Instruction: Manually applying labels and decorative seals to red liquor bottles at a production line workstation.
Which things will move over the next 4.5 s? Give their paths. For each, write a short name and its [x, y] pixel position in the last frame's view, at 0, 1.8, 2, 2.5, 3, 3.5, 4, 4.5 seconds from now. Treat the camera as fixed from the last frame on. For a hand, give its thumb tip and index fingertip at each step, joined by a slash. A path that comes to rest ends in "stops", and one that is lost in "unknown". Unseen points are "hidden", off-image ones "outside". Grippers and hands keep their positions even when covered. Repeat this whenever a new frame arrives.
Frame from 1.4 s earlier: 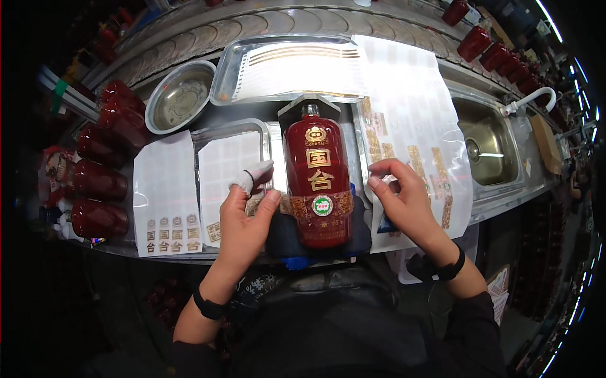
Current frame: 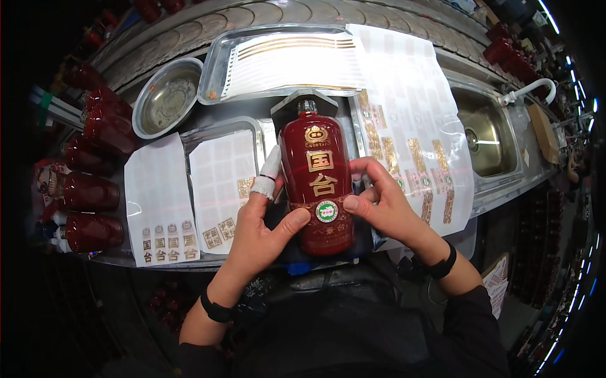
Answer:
left hand: [310, 212]/[279, 157] [303, 207]/[277, 158] [308, 211]/[278, 157] [308, 211]/[279, 159] [321, 215]/[281, 159] [323, 215]/[284, 159] [315, 235]/[278, 171] [306, 232]/[275, 174]
right hand: [342, 201]/[348, 170] [349, 201]/[347, 170] [346, 198]/[345, 170] [345, 197]/[344, 171] [343, 200]/[343, 171] [343, 198]/[343, 169] [346, 229]/[358, 181] [348, 230]/[357, 181]

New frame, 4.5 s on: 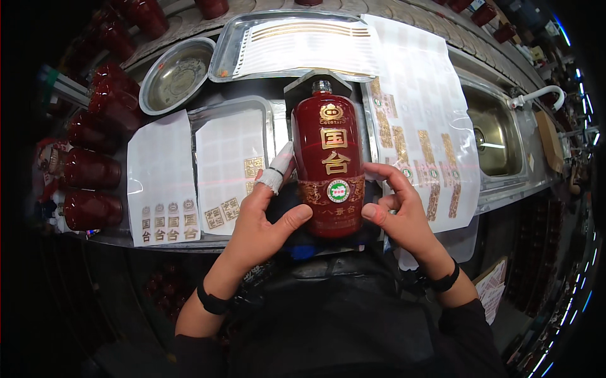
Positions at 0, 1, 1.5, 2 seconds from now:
blue scraper: hidden [371, 209] [357, 193] [335, 260]
left hand: [316, 214]/[286, 154] [344, 223]/[302, 160] [342, 225]/[297, 158] [298, 219]/[272, 165]
right hand: [359, 214]/[368, 167] [365, 212]/[370, 184] [365, 201]/[357, 188] [353, 267]/[338, 263]

